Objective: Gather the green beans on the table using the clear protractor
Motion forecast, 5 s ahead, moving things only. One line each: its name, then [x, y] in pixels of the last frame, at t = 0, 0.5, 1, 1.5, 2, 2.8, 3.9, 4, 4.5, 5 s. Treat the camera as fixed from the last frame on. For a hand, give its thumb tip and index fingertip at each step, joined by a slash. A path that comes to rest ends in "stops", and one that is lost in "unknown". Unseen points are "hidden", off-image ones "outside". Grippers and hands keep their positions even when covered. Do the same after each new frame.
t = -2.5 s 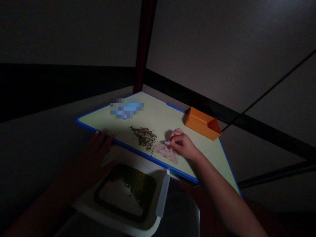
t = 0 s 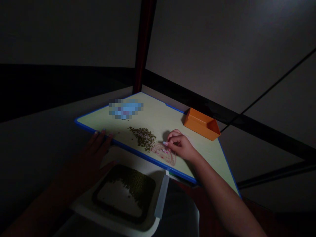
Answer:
clear pinkish protractor: [164, 154] [163, 155] [165, 153] [169, 144] [166, 147] [170, 153] [168, 153] [169, 154] [169, 156] [168, 157]
right hand: [164, 144]/[169, 151] [163, 146]/[168, 153] [164, 143]/[170, 151] [172, 135]/[175, 143] [166, 138]/[170, 146] [170, 143]/[175, 151] [168, 144]/[173, 151] [169, 144]/[174, 151] [168, 147]/[173, 153] [168, 148]/[173, 153]

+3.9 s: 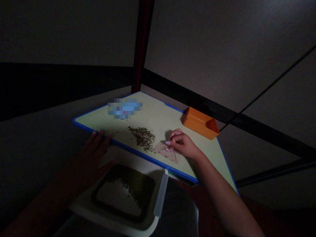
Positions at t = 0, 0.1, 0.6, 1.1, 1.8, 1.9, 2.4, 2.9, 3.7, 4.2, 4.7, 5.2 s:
clear pinkish protractor: [167, 153] [168, 154] [168, 155] [167, 156] [167, 155] [166, 155] [165, 157] [165, 153] [169, 150] [170, 153] [173, 147] [169, 152]
right hand: [166, 144]/[172, 150] [168, 143]/[173, 150] [167, 146]/[172, 152] [167, 147]/[172, 153] [166, 146]/[171, 152] [166, 146]/[171, 152] [165, 147]/[171, 153] [163, 145]/[169, 150] [169, 141]/[174, 148] [169, 144]/[175, 151] [174, 138]/[178, 145] [169, 143]/[174, 150]

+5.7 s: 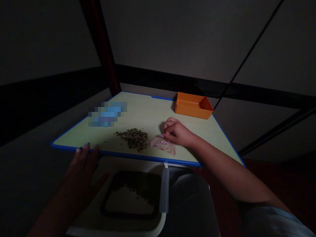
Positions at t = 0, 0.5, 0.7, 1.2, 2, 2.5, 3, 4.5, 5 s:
clear pinkish protractor: [163, 146] [168, 135] [166, 139] [170, 129] [149, 130] [145, 135] [155, 128] [170, 137] [169, 142]
right hand: [161, 137]/[170, 140] [167, 126]/[174, 132] [165, 129]/[171, 135] [172, 119]/[175, 125] [151, 120]/[155, 126] [145, 126]/[150, 131] [155, 121]/[158, 124] [167, 132]/[171, 132] [168, 139]/[169, 137]

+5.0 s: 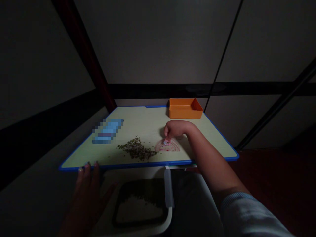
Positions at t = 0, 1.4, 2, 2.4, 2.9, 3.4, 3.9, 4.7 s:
clear pinkish protractor: [167, 146] [169, 151] [164, 139] [166, 138] [166, 138] [159, 148] [160, 153] [161, 156]
right hand: [166, 143]/[167, 141] [167, 147]/[168, 147] [165, 134]/[168, 136] [165, 134]/[168, 135] [166, 132]/[169, 133] [159, 143]/[162, 145] [158, 148]/[162, 149] [161, 149]/[163, 151]

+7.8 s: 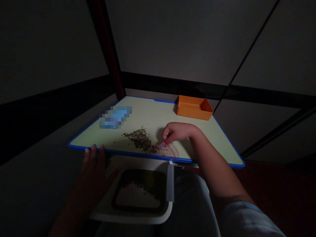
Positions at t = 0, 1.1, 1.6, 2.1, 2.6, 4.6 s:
clear pinkish protractor: [165, 151] [167, 148] [166, 151] [165, 150] [165, 152] [161, 140]
right hand: [166, 145]/[169, 146] [167, 142]/[170, 144] [165, 144]/[169, 145] [164, 145]/[169, 146] [163, 148]/[168, 148] [161, 134]/[166, 138]

